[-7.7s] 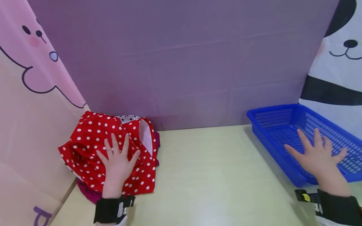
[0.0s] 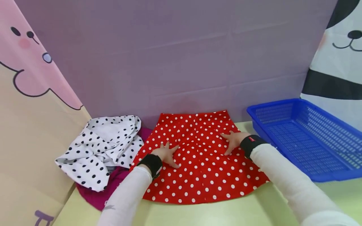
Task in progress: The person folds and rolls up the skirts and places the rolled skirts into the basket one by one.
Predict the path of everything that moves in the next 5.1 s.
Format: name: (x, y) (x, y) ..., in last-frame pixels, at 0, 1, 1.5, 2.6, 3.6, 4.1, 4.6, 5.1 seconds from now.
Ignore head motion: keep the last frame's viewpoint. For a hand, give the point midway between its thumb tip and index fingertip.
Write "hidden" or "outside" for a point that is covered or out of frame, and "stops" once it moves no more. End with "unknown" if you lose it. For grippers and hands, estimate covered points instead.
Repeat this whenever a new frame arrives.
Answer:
red skirt with white polka dots: hidden (201, 158) (201, 159) (201, 158) (201, 158) (203, 160) (213, 164) (220, 163)

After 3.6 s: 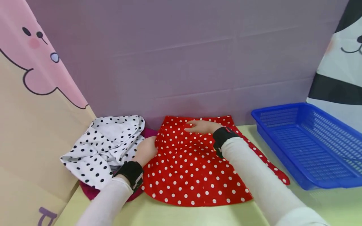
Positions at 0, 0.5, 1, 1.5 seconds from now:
red skirt with white polka dots: (204, 160) (206, 162) (216, 166) (223, 165)
left hand: (158, 145) (176, 135) (193, 137) (192, 157)
right hand: (188, 128) (179, 122) (186, 125) (205, 117)

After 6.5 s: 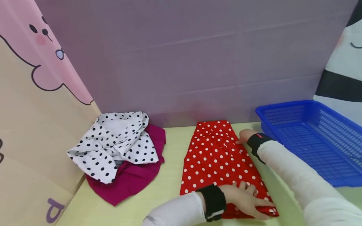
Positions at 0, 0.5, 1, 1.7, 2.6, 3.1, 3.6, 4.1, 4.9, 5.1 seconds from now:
red skirt with white polka dots: (219, 168) (222, 168) (222, 169) (221, 170) (218, 165) (215, 161) (216, 158) (216, 157) (215, 153) (215, 152)
left hand: (269, 211) (212, 162) (195, 166) (197, 160) (201, 171) (210, 177) (214, 173) (191, 159) (198, 164) (200, 167)
right hand: (241, 143) (241, 141) (234, 144) (215, 171) (223, 173) (231, 162) (232, 161) (227, 177) (235, 166) (237, 162)

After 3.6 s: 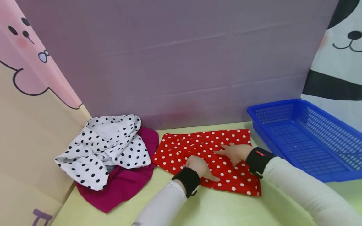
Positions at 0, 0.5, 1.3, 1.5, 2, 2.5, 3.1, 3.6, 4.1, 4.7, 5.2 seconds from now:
left hand: (208, 173) (184, 161) (191, 165) (193, 168) (203, 183) (188, 168) (193, 175) (208, 184) (211, 187) (205, 188) (210, 210)
right hand: (225, 161) (220, 177) (228, 166) (229, 162) (228, 148) (214, 169) (212, 173) (223, 168) (227, 165) (229, 191) (231, 206)

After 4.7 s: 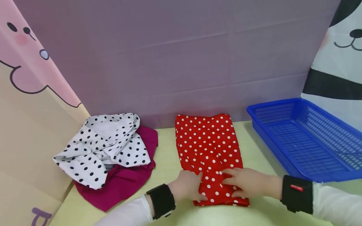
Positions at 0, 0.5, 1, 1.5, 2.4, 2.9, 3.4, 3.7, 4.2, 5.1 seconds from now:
red skirt with white polka dots: (210, 158) (209, 159) (209, 160) (209, 158) (209, 155) (209, 154) (209, 154) (209, 154) (209, 152) (208, 148)
left hand: (204, 188) (209, 209) (209, 210) (209, 203) (203, 183) (203, 183) (210, 191) (210, 193) (209, 188) (209, 171)
right hand: (228, 191) (229, 206) (227, 206) (227, 196) (232, 184) (233, 181) (228, 188) (230, 190) (228, 184) (226, 169)

